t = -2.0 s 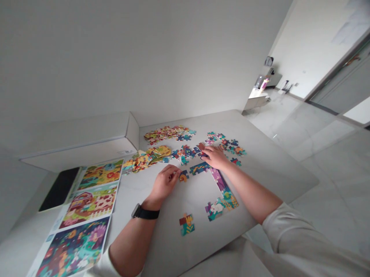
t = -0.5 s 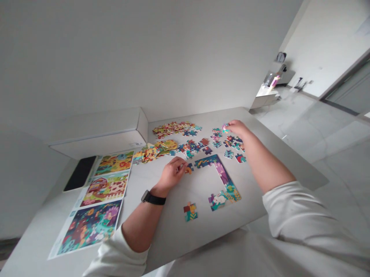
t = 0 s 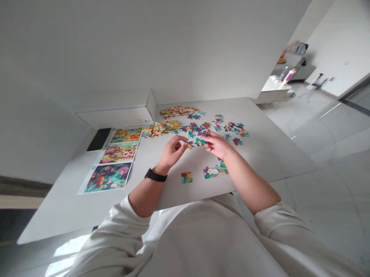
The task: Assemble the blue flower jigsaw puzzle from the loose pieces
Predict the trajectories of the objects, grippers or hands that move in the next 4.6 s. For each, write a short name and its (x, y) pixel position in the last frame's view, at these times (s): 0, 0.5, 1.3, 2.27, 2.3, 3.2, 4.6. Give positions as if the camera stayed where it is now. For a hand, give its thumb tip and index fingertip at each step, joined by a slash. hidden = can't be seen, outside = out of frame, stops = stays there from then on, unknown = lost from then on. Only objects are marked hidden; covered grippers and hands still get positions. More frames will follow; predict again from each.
purple and teal flower edge piece: (203, 135) (194, 150) (199, 163) (202, 174) stops
left hand: (189, 143)/(188, 142) (193, 152)/(189, 151) (198, 170)/(200, 161) (199, 180)/(202, 174) (199, 180)/(202, 174) (188, 181)/(191, 174) (191, 181)/(195, 180)
right hand: (201, 138)/(204, 136) (193, 154)/(197, 151) (200, 162)/(200, 159) (209, 162)/(206, 160) (208, 162)/(206, 160) (203, 177)/(198, 176) (204, 178)/(198, 176)

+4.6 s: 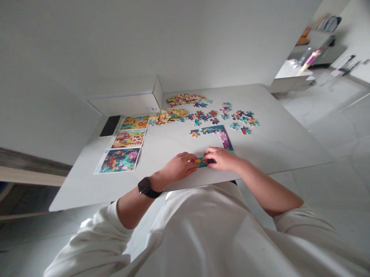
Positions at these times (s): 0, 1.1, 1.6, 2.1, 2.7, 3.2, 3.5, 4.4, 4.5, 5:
assembled puzzle border section: (225, 141) (225, 141) (223, 137) (221, 132) (221, 140) stops
teal and maroon leaf edge piece: hidden hidden hidden hidden hidden (233, 119) (233, 120) (209, 124) (201, 128) (198, 132)
left hand: (196, 168)/(199, 167) (192, 136)/(195, 132) (202, 164)/(202, 139) (200, 157)/(200, 134) (195, 140)/(195, 130) (192, 135)/(193, 127) (192, 134)/(192, 127) (195, 132)/(193, 127) (197, 133)/(194, 128) (196, 132)/(191, 128)
right hand: (209, 165)/(203, 163) (219, 125)/(215, 124) (223, 157)/(212, 137) (219, 152)/(210, 132) (224, 124)/(222, 117) (227, 123)/(226, 118) (229, 125)/(229, 120) (212, 123)/(215, 122) (205, 128)/(208, 128) (201, 131)/(202, 132)

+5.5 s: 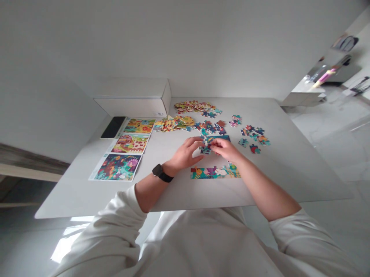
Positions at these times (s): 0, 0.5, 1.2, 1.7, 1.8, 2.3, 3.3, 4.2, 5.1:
teal and maroon leaf edge piece: (205, 149) (195, 156) (186, 174) stops
blue leaf corner piece: (243, 142) (243, 142) (243, 142) (243, 142) (243, 142) (243, 142) (204, 152) (203, 152) (176, 169)
left hand: (204, 155)/(205, 147) (192, 161)/(196, 155) (184, 180)/(189, 173) (186, 176)/(189, 176) (187, 173)/(190, 173) (191, 148)/(193, 145) (199, 156)/(198, 150) (199, 162)/(203, 152) (173, 174)/(178, 171)
right hand: (208, 147)/(210, 147) (210, 147)/(210, 146) (209, 149)/(209, 147) (211, 146)/(211, 145) (216, 142)/(215, 141) (242, 141)/(243, 138) (207, 151)/(210, 148) (204, 152)/(206, 152) (205, 152)/(205, 151)

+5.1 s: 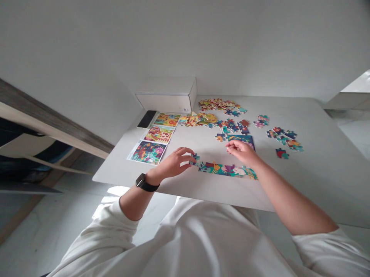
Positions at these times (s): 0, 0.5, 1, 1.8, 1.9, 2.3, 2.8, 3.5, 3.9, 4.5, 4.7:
left hand: (192, 165)/(197, 163) (191, 169)/(196, 167) (191, 170)/(196, 168) (209, 144)/(210, 142) (210, 139)/(211, 138) (206, 141)/(208, 138) (212, 166)/(221, 144) (217, 165)/(226, 145) (217, 159)/(222, 145) (215, 151)/(220, 141) (214, 148)/(217, 140)
right hand: (225, 148)/(225, 148) (226, 147)/(226, 147) (226, 147)/(226, 147) (231, 143)/(230, 143) (232, 143)/(230, 142) (238, 141)/(235, 140) (248, 160)/(246, 141) (249, 162)/(247, 143) (244, 151)/(244, 141) (239, 148)/(238, 138) (239, 148)/(238, 139)

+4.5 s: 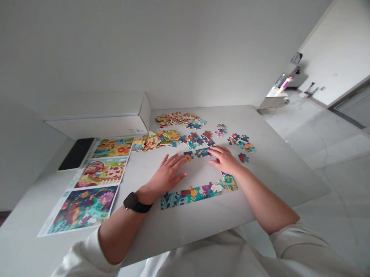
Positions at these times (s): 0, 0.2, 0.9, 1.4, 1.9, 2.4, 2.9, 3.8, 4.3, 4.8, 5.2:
purple and rust puzzle piece: (210, 142) (210, 142) hidden hidden (208, 140) (215, 141) stops
left hand: (186, 174)/(188, 160) (184, 170)/(185, 159) (179, 164)/(181, 158) stops
right hand: (209, 162)/(206, 152) (209, 162)/(205, 153) (199, 149)/(194, 141) (195, 145)/(191, 139) (203, 146)/(202, 140) (215, 143)/(213, 139) (218, 143)/(219, 138) (202, 142)/(198, 138) (194, 145)/(189, 141) (200, 140)/(194, 135) (199, 129)/(199, 127)

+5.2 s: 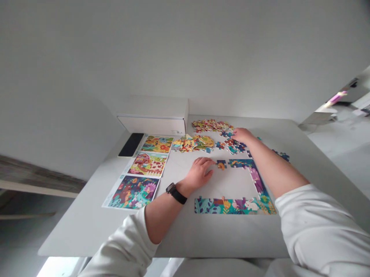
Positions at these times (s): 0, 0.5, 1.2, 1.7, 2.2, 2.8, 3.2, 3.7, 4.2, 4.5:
navy and orange edge piece: (221, 165) (221, 165) (216, 163) (214, 162) (215, 165) (215, 166) (213, 165) (213, 164) (215, 160) (215, 161)
blue and teal edge piece: (235, 132) (232, 132) (231, 154) (231, 156) (224, 164) (222, 166) (223, 166) (223, 164) stops
left hand: (211, 171)/(217, 164) (213, 172)/(218, 165) (215, 174)/(218, 168) (211, 172)/(215, 168) (211, 173)/(216, 170) (214, 176)/(218, 168) (214, 175)/(217, 167) (215, 172)/(219, 167) (218, 169)/(222, 164) (219, 170)/(222, 164)
right hand: (232, 137)/(231, 135) (233, 134)/(234, 134) (231, 155)/(235, 156) (230, 157)/(230, 153) (225, 163)/(223, 160) (225, 161)/(220, 159) (228, 162)/(224, 155) (225, 167)/(219, 158) (228, 164)/(221, 157) (228, 164)/(222, 158)

